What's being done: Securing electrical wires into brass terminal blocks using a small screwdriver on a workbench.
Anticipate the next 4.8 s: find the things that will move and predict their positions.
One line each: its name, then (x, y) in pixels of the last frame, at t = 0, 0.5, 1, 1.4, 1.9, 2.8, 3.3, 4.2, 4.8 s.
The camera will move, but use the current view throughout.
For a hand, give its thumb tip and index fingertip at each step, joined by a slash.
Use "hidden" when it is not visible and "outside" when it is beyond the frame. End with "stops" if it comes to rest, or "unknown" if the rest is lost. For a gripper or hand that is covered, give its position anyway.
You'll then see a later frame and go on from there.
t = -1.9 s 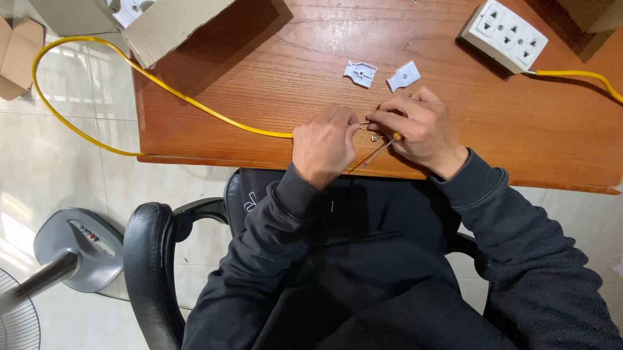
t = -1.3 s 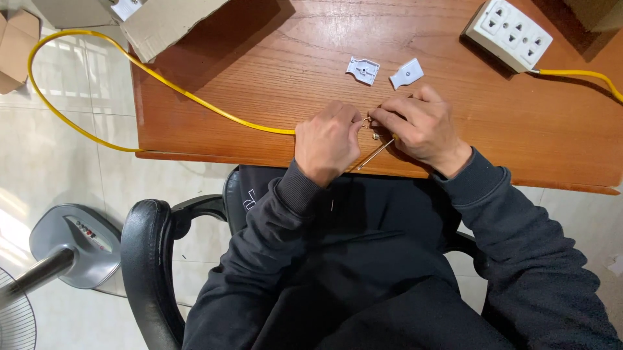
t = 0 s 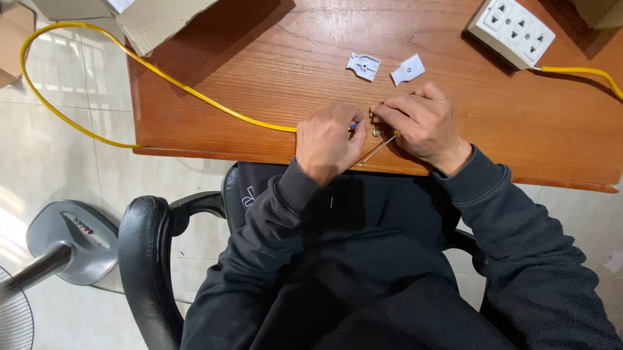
right hand: (377, 114)/(376, 112) (376, 116)/(375, 113) (377, 113)/(375, 114) (371, 113)/(373, 105) (378, 110)/(385, 109) (379, 110)/(385, 111) (393, 112)/(386, 110) (377, 111)/(379, 107) (375, 114)/(376, 110)

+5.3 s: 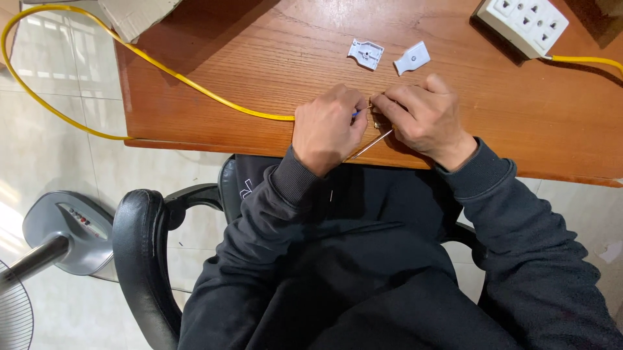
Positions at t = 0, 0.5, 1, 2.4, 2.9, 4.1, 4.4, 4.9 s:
yellow-handled screwdriver: (392, 130) (395, 129) (396, 131) (420, 135) (416, 134) (406, 141) (400, 145) (399, 144)
brass terminal pin: (371, 104) (372, 107) (372, 109) (380, 114) (377, 111) (371, 114) stops
left hand: (363, 112)/(360, 113) (365, 112)/(362, 113) (368, 114)/(362, 115) (376, 119)/(380, 110) (367, 119)/(374, 114) (357, 117)/(360, 113) stops
right hand: (386, 102)/(376, 100) (388, 108)/(376, 102) (388, 113)/(375, 102) (383, 114)/(378, 108) (378, 111)/(376, 105) (374, 114)/(373, 112) (388, 131)/(373, 115) (379, 120)/(369, 114)

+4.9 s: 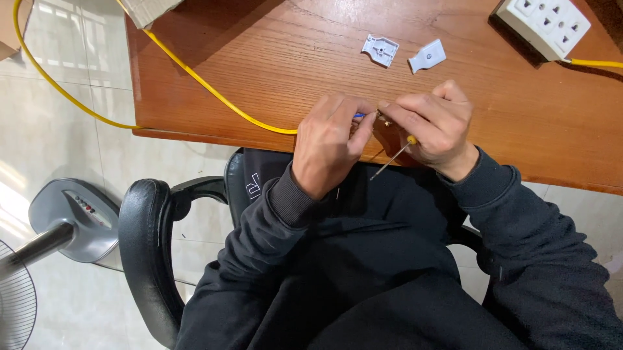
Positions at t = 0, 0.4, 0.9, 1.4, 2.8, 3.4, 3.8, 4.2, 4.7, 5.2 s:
yellow-handled screwdriver: (410, 142) (407, 143) (408, 135) (413, 139) (417, 122) (439, 140) (425, 147) (438, 125) (419, 133) (438, 116)
left hand: (371, 114)/(371, 112) (367, 117)/(365, 115) (367, 117)/(363, 111) (370, 115)/(368, 114) (377, 120)/(377, 112) (369, 117)/(363, 103) (373, 118)/(359, 103) (372, 117)/(358, 99) (371, 119)/(364, 91) (361, 118)/(353, 89)
right hand: (391, 116)/(381, 110) (386, 113)/(378, 115) (383, 102)/(380, 107) (374, 118)/(372, 110) (388, 105)/(393, 121) (381, 131)/(384, 116) (384, 121)/(382, 122) (384, 115)/(387, 116) (393, 109)/(393, 115) (397, 104)/(403, 118)

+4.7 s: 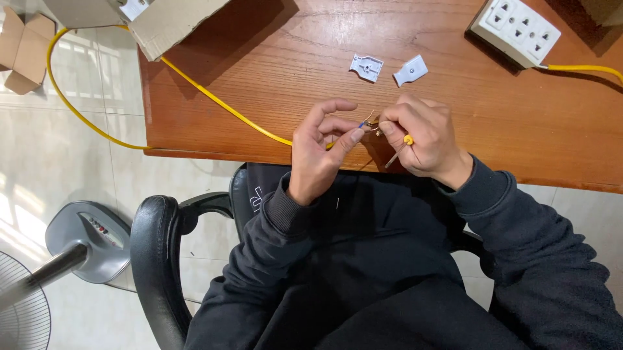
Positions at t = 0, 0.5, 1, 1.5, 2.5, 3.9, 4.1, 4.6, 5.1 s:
yellow electrical cable: (193, 83) (191, 86) (191, 85) (190, 87) (180, 91) (176, 89) stops
yellow-handled screwdriver: (407, 141) (424, 124) (402, 140) (404, 142) (412, 121) (398, 131) (398, 122) (425, 122) (424, 122)
brass terminal pin: (374, 123) (367, 124) (368, 127) (365, 124) (368, 118) (352, 127) (356, 130) stops
left hand: (361, 130)/(353, 105) (352, 129)/(344, 103) (358, 131)/(353, 111) (364, 141)/(361, 122) (338, 137)/(341, 133) (358, 130)/(345, 115) (359, 133)/(347, 120) (360, 138)/(343, 125) (361, 140)/(342, 129)
right hand: (381, 119)/(382, 126) (385, 115)/(392, 128) (374, 123)/(377, 126) (369, 129)/(371, 129) (376, 114)/(378, 116) (363, 128)/(356, 119) (404, 113)/(379, 113) (433, 118)/(424, 115) (430, 118)/(422, 115)

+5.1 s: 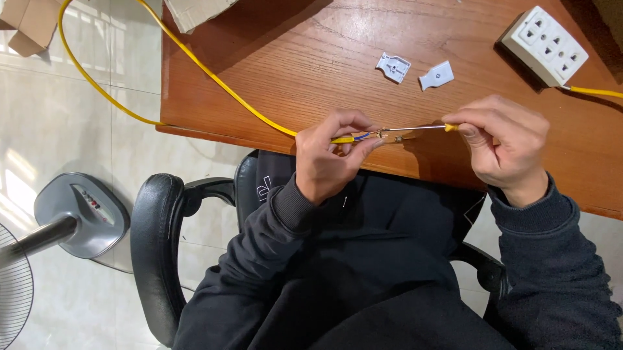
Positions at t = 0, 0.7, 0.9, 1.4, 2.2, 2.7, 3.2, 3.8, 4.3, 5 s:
yellow electrical cable: (202, 67) (201, 67) (198, 66) (198, 68) (207, 58) (213, 54) (220, 48) (210, 55) (213, 58) (209, 61)
yellow-handled screwdriver: (449, 127) (447, 127) (448, 122) (450, 117) (464, 138) (468, 128) (444, 160) (444, 167) (438, 169) (434, 170)
brass terminal pin: (379, 132) (379, 136) (389, 138) (397, 140) (385, 143) (388, 146) (392, 151) (399, 138) (398, 138) (393, 140)
left hand: (383, 138)/(367, 125) (382, 139)/(369, 130) (391, 140)/(382, 139) (397, 140)/(392, 136) (385, 145)/(380, 140) (385, 151)/(379, 140) (397, 162)/(392, 142) (370, 146)/(375, 143) stops
right hand: (457, 124)/(447, 121) (456, 118)/(445, 120) (459, 100)/(451, 94) (477, 97)/(463, 91) (487, 136)/(491, 122) (488, 101)/(469, 121) (390, 150)/(391, 149) (411, 132)/(405, 132) (417, 130)/(409, 132) (410, 139)/(403, 137)

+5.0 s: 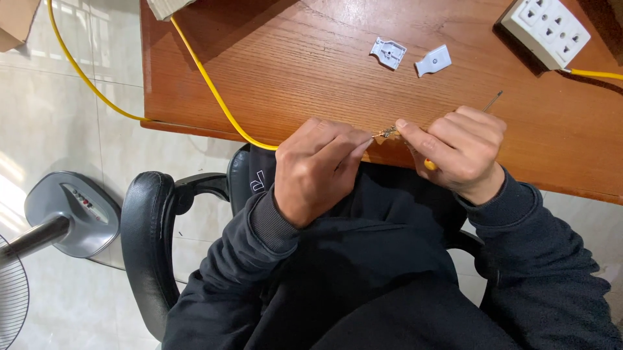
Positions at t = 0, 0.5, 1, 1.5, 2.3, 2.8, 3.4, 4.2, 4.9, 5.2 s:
yellow electrical cable: (192, 52) (175, 56) (175, 57) (177, 59) (179, 58) stops
yellow-handled screwdriver: (432, 162) (405, 129) (396, 130) (397, 132) (395, 127) (408, 126) (401, 128) (415, 118) (406, 122) (400, 123)
brass terminal pin: (389, 131) (368, 115) (366, 118) (365, 118) (367, 119) (373, 117) (371, 115) (376, 109) stops
left hand: (366, 138)/(370, 139) (355, 111)/(355, 116) (359, 115)/(355, 119) (360, 116)/(354, 121) (365, 119)/(362, 119) (366, 119)/(363, 122) (366, 117)/(363, 121) (364, 112)/(363, 117) stops
right hand: (407, 130)/(399, 128) (383, 112)/(380, 108) (368, 119)/(370, 114) (370, 116)/(372, 114) (365, 120)/(371, 116) (381, 117)/(380, 110) (379, 117)/(376, 116) (421, 129)/(419, 107) (409, 133)/(407, 116) (385, 130)/(426, 129)

